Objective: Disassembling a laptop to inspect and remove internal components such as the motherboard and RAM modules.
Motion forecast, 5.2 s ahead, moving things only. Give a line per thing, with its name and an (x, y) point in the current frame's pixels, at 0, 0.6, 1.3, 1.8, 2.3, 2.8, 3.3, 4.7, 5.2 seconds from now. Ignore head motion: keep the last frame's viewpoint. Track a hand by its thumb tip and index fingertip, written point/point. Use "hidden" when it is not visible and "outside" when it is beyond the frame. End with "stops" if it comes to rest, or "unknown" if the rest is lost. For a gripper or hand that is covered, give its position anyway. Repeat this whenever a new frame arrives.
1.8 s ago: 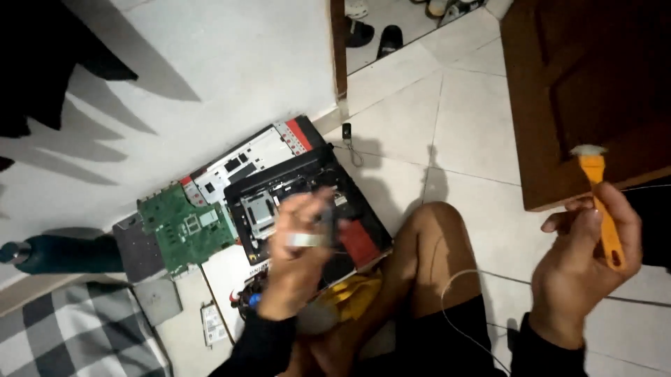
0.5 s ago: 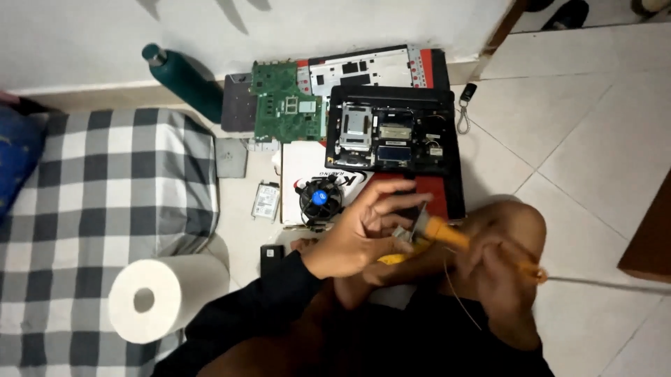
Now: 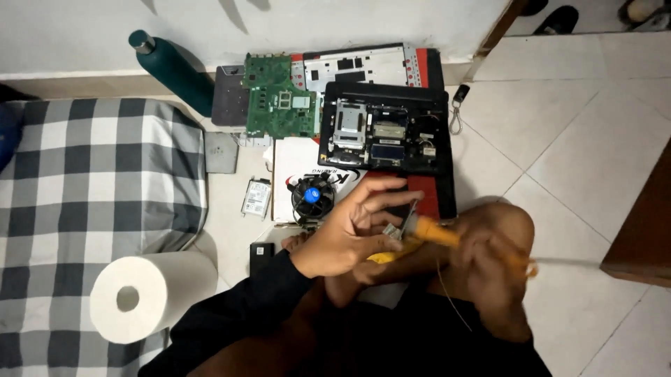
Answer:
orange-handled brush: (470, 243) (460, 260) (455, 260) (514, 229) (455, 264) (452, 252) (443, 249) (440, 248) (438, 244)
small laptop part with ribbon cable: (405, 222) (398, 218) (400, 226) (412, 232) (392, 237) (392, 242) (383, 241) stops
left hand: (395, 247)/(405, 186) (388, 243)/(398, 177) (389, 246)/(400, 186) (396, 261)/(409, 194) (396, 264)/(419, 217) (397, 265)/(421, 214) (389, 266)/(415, 202) (395, 266)/(417, 208) (404, 259)/(416, 204)
right hand: (478, 245)/(470, 258) (461, 272)/(459, 252) (471, 270)/(452, 267) (509, 243)/(501, 249) (456, 287)/(442, 290) (446, 268)/(437, 277) (449, 268)/(437, 272) (444, 266)/(434, 274) (437, 260)/(426, 268)

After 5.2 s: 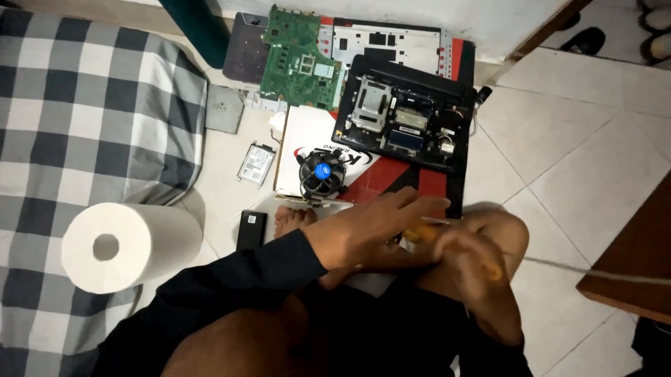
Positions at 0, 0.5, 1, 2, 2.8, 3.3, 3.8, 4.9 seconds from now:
orange-handled brush: (453, 246) (470, 222) (447, 248) (455, 259) (511, 228) (432, 245) (437, 237) (467, 253)
small laptop part with ribbon cable: (402, 240) (407, 229) (421, 234) (447, 232) (423, 198) (393, 202) (371, 248) (394, 241)
left hand: (422, 258)/(444, 204) (422, 251)/(445, 186) (422, 261)/(457, 206) (422, 235)/(418, 239) (405, 215)/(417, 195) (370, 224)/(397, 194) (358, 264)/(373, 242) (371, 257)/(384, 231)
right hand: (450, 262)/(436, 269) (475, 243)/(467, 240) (428, 246)/(417, 237) (432, 251)/(429, 255) (469, 243)/(477, 223) (429, 269)/(413, 254) (433, 247)/(422, 244) (454, 255)/(456, 240)

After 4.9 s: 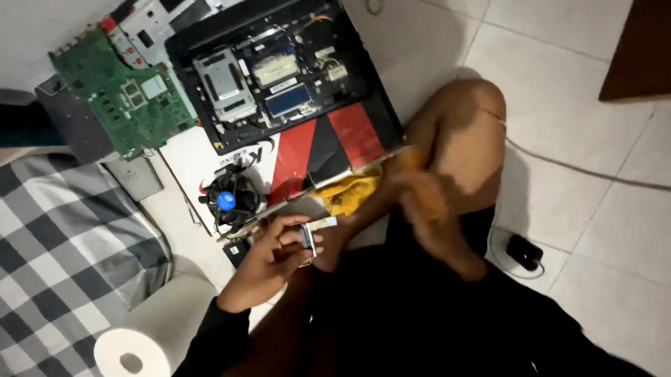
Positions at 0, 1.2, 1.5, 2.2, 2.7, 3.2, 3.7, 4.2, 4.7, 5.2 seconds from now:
orange-handled brush: (417, 186) (349, 216) (356, 195) (342, 173) (388, 94) (376, 108) (383, 105) (393, 129) (374, 150) (426, 135)
small laptop part with ribbon cable: (310, 237) (322, 234) (304, 201) (312, 165) stops
green motherboard: (124, 96) (124, 96) (124, 96) (124, 96) (124, 96) (127, 76) (74, 70) (25, 92) (251, 141) (334, 108)
left hand: (305, 255)/(308, 218) (321, 254)/(320, 206) (306, 221)/(293, 179) (243, 173)/(225, 142) (205, 124)/(213, 128) (124, 118)/(136, 134) (96, 109)/(103, 119) (129, 175)/(141, 189) (262, 201)/(260, 204) (249, 216)/(212, 167)
right hand: (404, 197)/(399, 177) (334, 216)/(339, 237) (340, 195)/(353, 220) (342, 182)/(363, 208) (377, 92)/(379, 98) (368, 103)/(371, 116) (373, 101)/(375, 111) (363, 123)/(347, 115) (343, 143)/(357, 180) (392, 125)/(412, 157)

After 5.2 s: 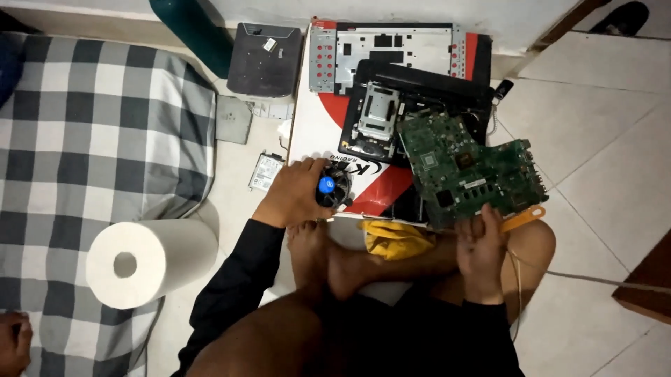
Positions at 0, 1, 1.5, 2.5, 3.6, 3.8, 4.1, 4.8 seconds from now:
orange-handled brush: (512, 223) (447, 207) (467, 204) (412, 190) (392, 195) (393, 190) (389, 189) (381, 189)
green motherboard: (469, 170) (401, 165) (380, 172) (372, 160) stops
black CPU fan with blue center: (327, 185) (319, 116) stops
left hand: (332, 214)/(324, 162) (355, 183)/(364, 186) (362, 195)/(365, 187) (365, 191)/(365, 180) (367, 201)/(366, 185) (365, 202)/(367, 186) (364, 204)/(363, 191) (363, 209)/(362, 193)
right hand: (487, 204)/(492, 234) (423, 195)/(424, 211) (449, 201)/(428, 212) (399, 184)/(397, 181) (380, 185)/(377, 196) (376, 185)/(372, 196) (376, 180)/(371, 194) (364, 185)/(364, 201)

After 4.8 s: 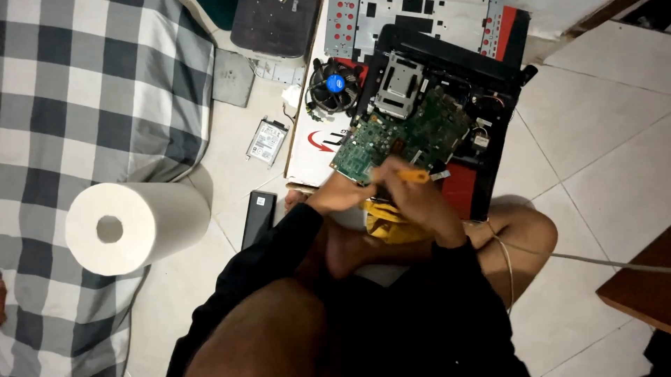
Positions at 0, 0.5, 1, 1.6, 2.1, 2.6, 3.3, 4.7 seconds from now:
orange-handled brush: (401, 176) (396, 164) (393, 170) (389, 154) (378, 157) (366, 161) (403, 133) (407, 134)
right hand: (382, 170)/(379, 187) (380, 160)/(379, 180) (377, 160)/(377, 179) (369, 159)/(366, 172) (361, 158)/(361, 174) (353, 159)/(355, 173) (388, 121)/(382, 143) (393, 121)/(380, 137)

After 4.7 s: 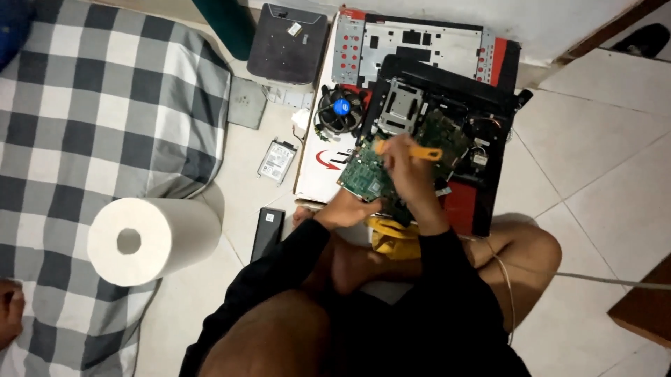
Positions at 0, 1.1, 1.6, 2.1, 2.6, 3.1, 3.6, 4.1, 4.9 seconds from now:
orange-handled brush: (407, 151) (396, 173) (412, 179) (422, 182) (408, 186) (404, 196) (418, 195) (421, 193) (400, 205)
left hand: (382, 206)/(379, 200) (379, 205)/(380, 193) (380, 203)/(381, 191) (377, 204)/(376, 193) (379, 203)/(380, 190) (379, 202)/(379, 182) (375, 202)/(379, 188) (370, 196)/(372, 188) (364, 192)/(369, 185)
right hand: (394, 139)/(382, 154) (382, 167)/(372, 179) (396, 171)/(386, 187) (405, 176)/(395, 187) (398, 179)/(389, 192) (397, 189)/(398, 192) (402, 196)/(403, 192) (402, 195)/(400, 193) (387, 203)/(383, 199)

